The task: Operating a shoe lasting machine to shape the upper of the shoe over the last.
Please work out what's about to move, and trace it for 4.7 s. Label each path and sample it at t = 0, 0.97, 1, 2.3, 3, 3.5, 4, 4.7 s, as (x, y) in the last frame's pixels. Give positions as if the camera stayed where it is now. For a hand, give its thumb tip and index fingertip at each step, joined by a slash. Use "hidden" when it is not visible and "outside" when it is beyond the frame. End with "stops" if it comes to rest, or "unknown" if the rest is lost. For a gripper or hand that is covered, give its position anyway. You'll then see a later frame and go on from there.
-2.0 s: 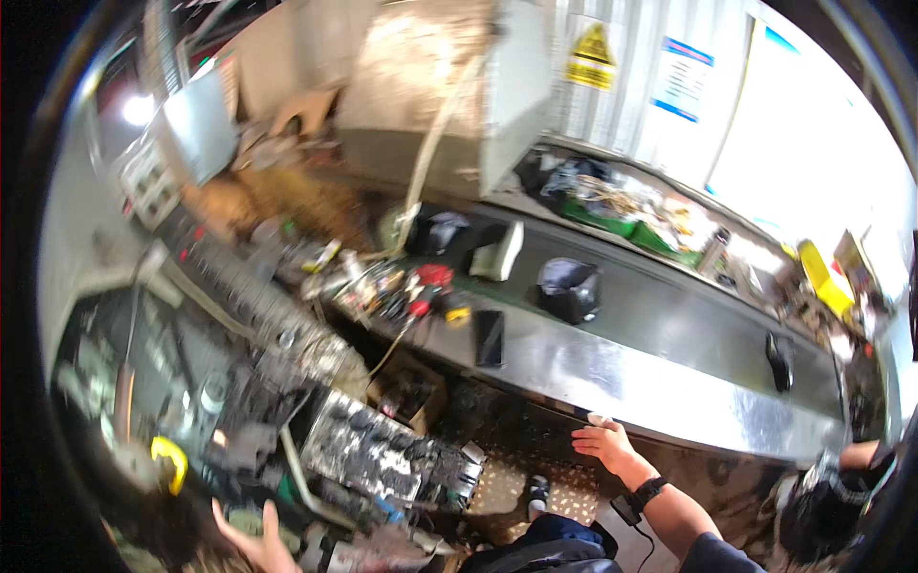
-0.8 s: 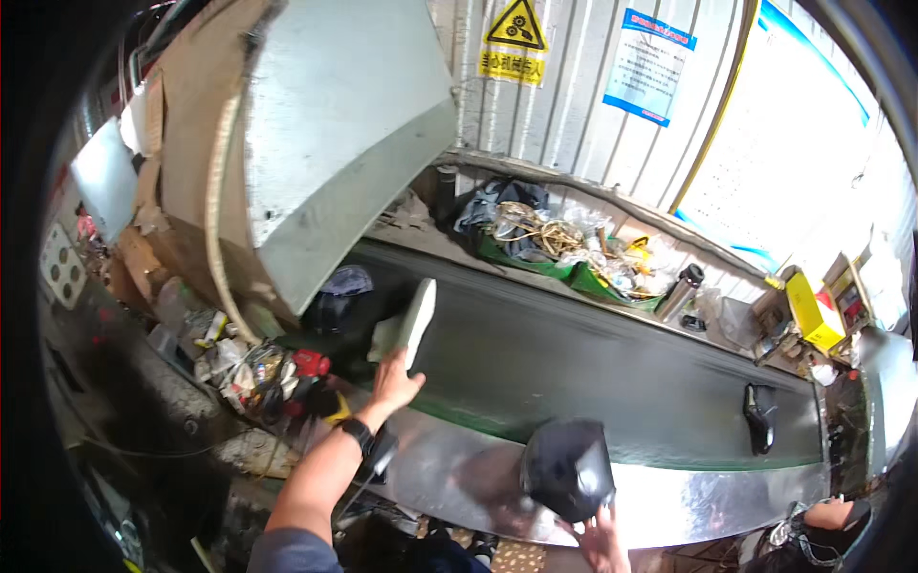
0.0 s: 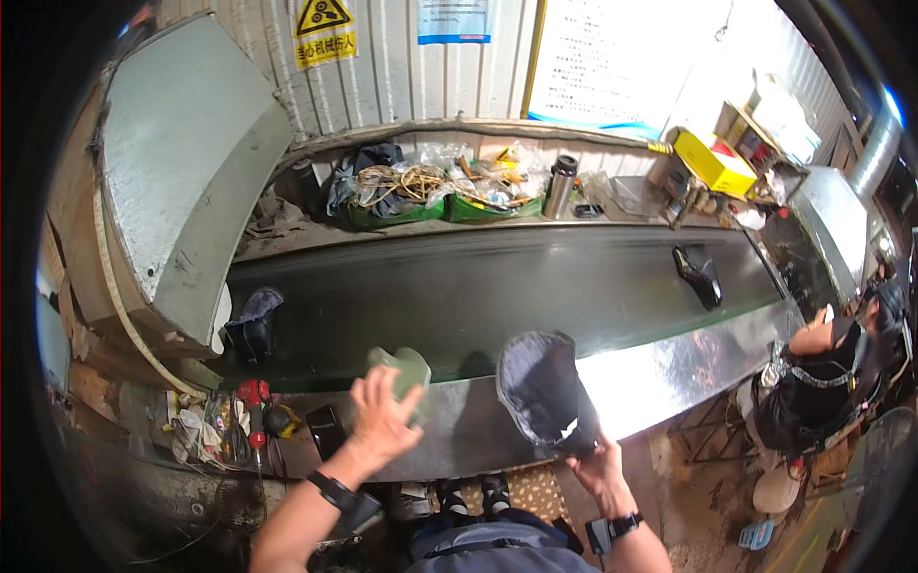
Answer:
black leather shoe upper: (546, 393) (464, 429) (464, 429) (460, 496) outside hidden hidden hidden
pale green shoe last: (400, 378) (474, 443) (474, 444) (508, 537) outside hidden hidden hidden
left hand: (412, 429)/(418, 394) (425, 373)/(423, 381) (426, 372)/(424, 380) (406, 441)/(393, 447) unknown
right hand: (602, 423)/(581, 422) (491, 491)/(519, 447) (489, 491)/(521, 441) (490, 466)/(501, 451) outside outside outside outside

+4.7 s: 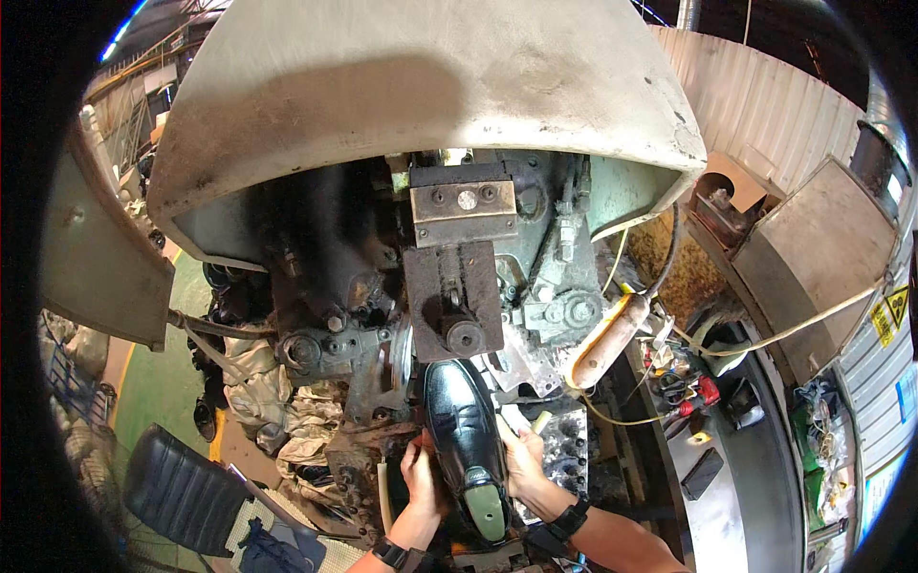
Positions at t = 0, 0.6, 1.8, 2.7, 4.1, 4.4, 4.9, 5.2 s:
black leather shoe upper: (740, 403) (740, 403) (740, 403) (740, 403) (761, 562) (754, 572) outside outside
pale green shoe last: (721, 358) (721, 358) (721, 358) (721, 358) (740, 385) (757, 453) (727, 547) (739, 554)
left hand: (419, 435)/(436, 433) (431, 544)/(421, 527) (601, 528)/(617, 511) (681, 530)/(682, 508) (727, 409)/(728, 373) (737, 471)/(755, 462) outside (763, 528)/(751, 548)
right hand: (498, 419)/(495, 414) (595, 440)/(589, 440) outside/(724, 572) (695, 572)/(695, 567) outside outside outside outside

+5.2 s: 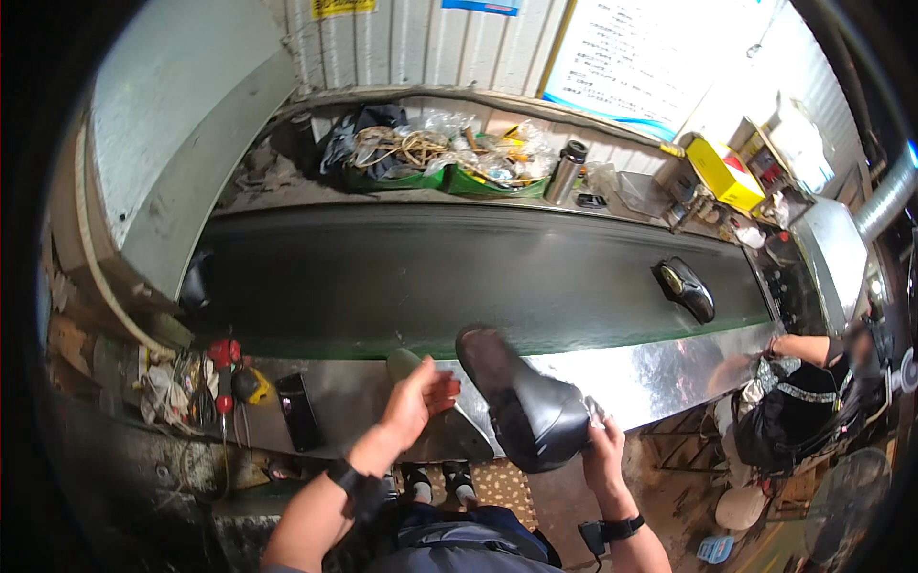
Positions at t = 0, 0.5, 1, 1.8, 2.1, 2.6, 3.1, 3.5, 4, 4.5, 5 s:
black leather shoe upper: (525, 404) (439, 407) (439, 423) (426, 434) (397, 476) outside hidden hidden hidden hidden hidden
pale green shoe last: (442, 413) (444, 418) (454, 447) (448, 500) (445, 523) outside outside hidden hidden hidden hidden
left hand: (424, 359)/(452, 377) (402, 350)/(394, 356) (387, 370)/(385, 382) (394, 393)/(385, 398) (346, 415)/(338, 421) unknown
right hand: (589, 426)/(583, 414) (476, 470)/(497, 437) (488, 495)/(493, 434) (485, 475)/(484, 433) (431, 453)/(431, 436) outside outside outside outside outside (265, 526)/(269, 491)

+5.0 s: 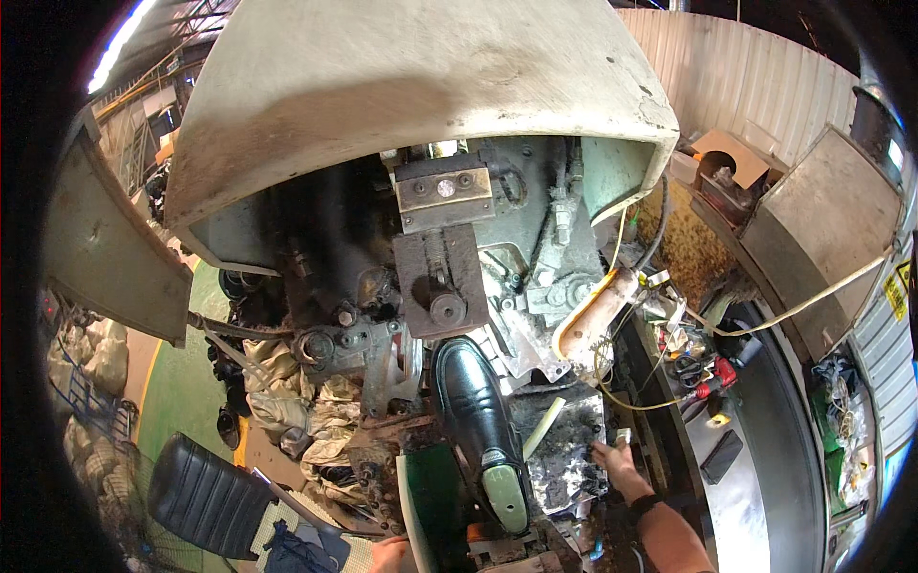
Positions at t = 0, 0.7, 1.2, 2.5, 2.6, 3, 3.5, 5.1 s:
black leather shoe upper: hidden hidden (465, 530) (772, 569) outside hidden hidden hidden
pale green shoe last: hidden hidden hidden outside (784, 571) hidden hidden hidden
black leather shoe upper: (475, 418) (475, 418) (475, 418) (475, 418) (475, 418) (475, 418) (475, 418) (690, 556)
pale green shoe last: (503, 494) (503, 494) (503, 494) (503, 494) (503, 494) (503, 494) (503, 494) (703, 570)
left hand: (407, 541)/(409, 538) (409, 516)/(407, 503) (481, 540)/(462, 519) (691, 544)/(694, 528) (680, 550)/(681, 537) (675, 544)/(673, 535) (678, 566)/(676, 562) (664, 512)/(660, 505)
right hand: (593, 442)/(614, 437) (651, 462)/(653, 461) (655, 462)/(648, 461) outside outside (788, 523)/(777, 516) (758, 528)/(676, 559) outside/(728, 562)

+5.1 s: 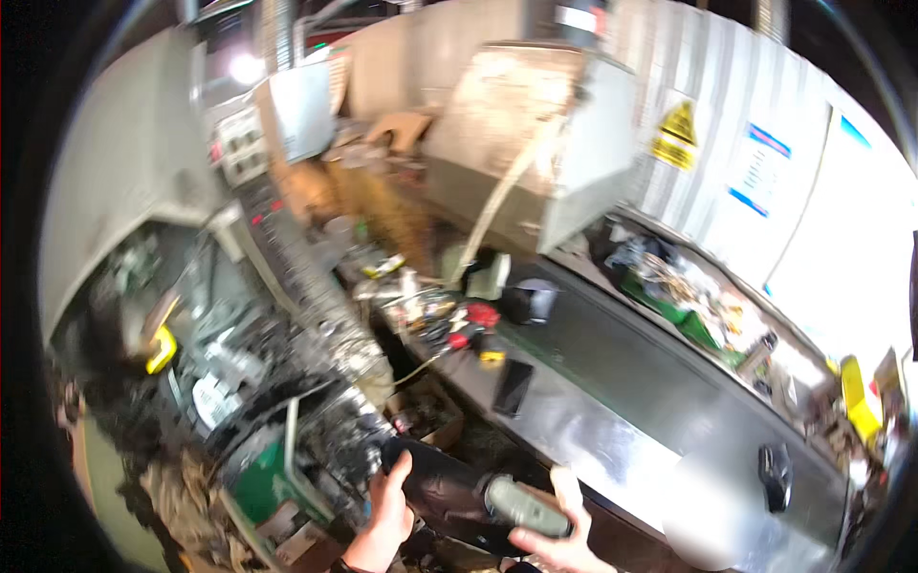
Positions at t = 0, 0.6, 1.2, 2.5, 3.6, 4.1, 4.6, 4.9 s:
black leather shoe upper: (456, 499) (755, 419) stops
pale green shoe last: (525, 507) (740, 429) stops
black leather shoe upper: (529, 301) (529, 301) (529, 301) (634, 460) (602, 486) (587, 472) (582, 492) (578, 488)
pale green shoe last: (485, 275) (485, 275) (485, 275) (522, 301) (613, 406) (604, 490) (603, 515) (599, 517)
left hand: (397, 462)/(402, 458) (453, 501)/(448, 487) (544, 360)/(544, 352) (511, 326)/(508, 292) (624, 402)/(624, 422) (610, 403)/(600, 407) (615, 448)/(587, 428) (607, 438)/(584, 430)
right hand: (511, 551)/(530, 491) (642, 449)/(645, 446) (616, 527)/(627, 494) (652, 494)/(655, 494) (630, 522)/(649, 508) (583, 504)/(640, 478) (585, 534)/(619, 497) (580, 535)/(613, 498)

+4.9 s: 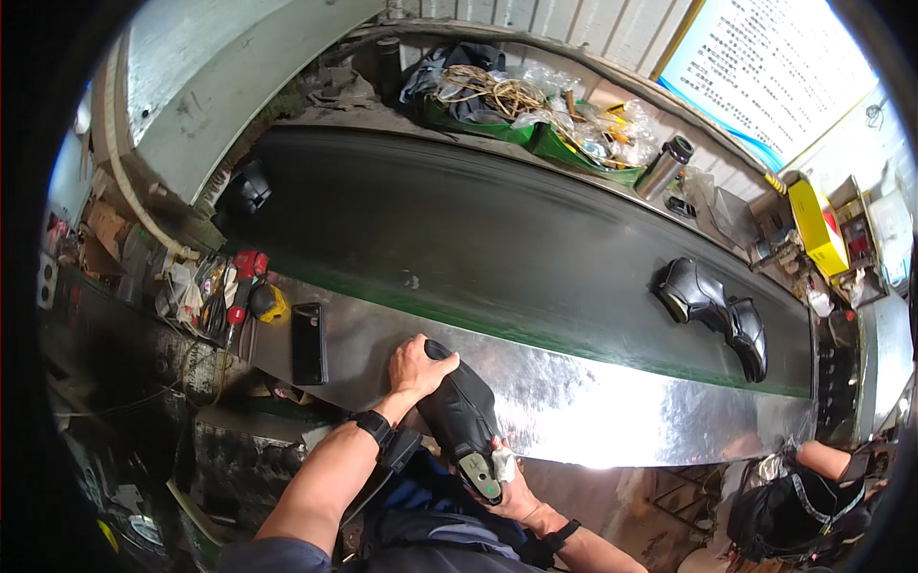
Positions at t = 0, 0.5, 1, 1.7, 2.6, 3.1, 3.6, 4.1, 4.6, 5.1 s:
black leather shoe upper: (459, 413) (395, 451) (240, 549) (174, 548) (174, 542) (171, 547) (165, 547) (165, 547) (165, 547) (169, 553)
pale green shoe last: (479, 474) (412, 543) outside hidden outside outside outside outside outside outside
left hand: (456, 358)/(425, 351) (341, 385)/(330, 385) (155, 535)/(164, 532) (174, 570)/(176, 557) (185, 553)/(189, 548) (181, 555)/(184, 547) outside outside outside (195, 569)/outside
right hand: (471, 491)/(489, 442) (426, 434)/(449, 406) (227, 537)/(229, 532) (170, 536)/(170, 537) (173, 520)/(176, 517) (173, 523)/(177, 522) (201, 490)/(208, 483) (205, 500)/(214, 496) (214, 524)/(212, 514) (208, 525)/(210, 516)

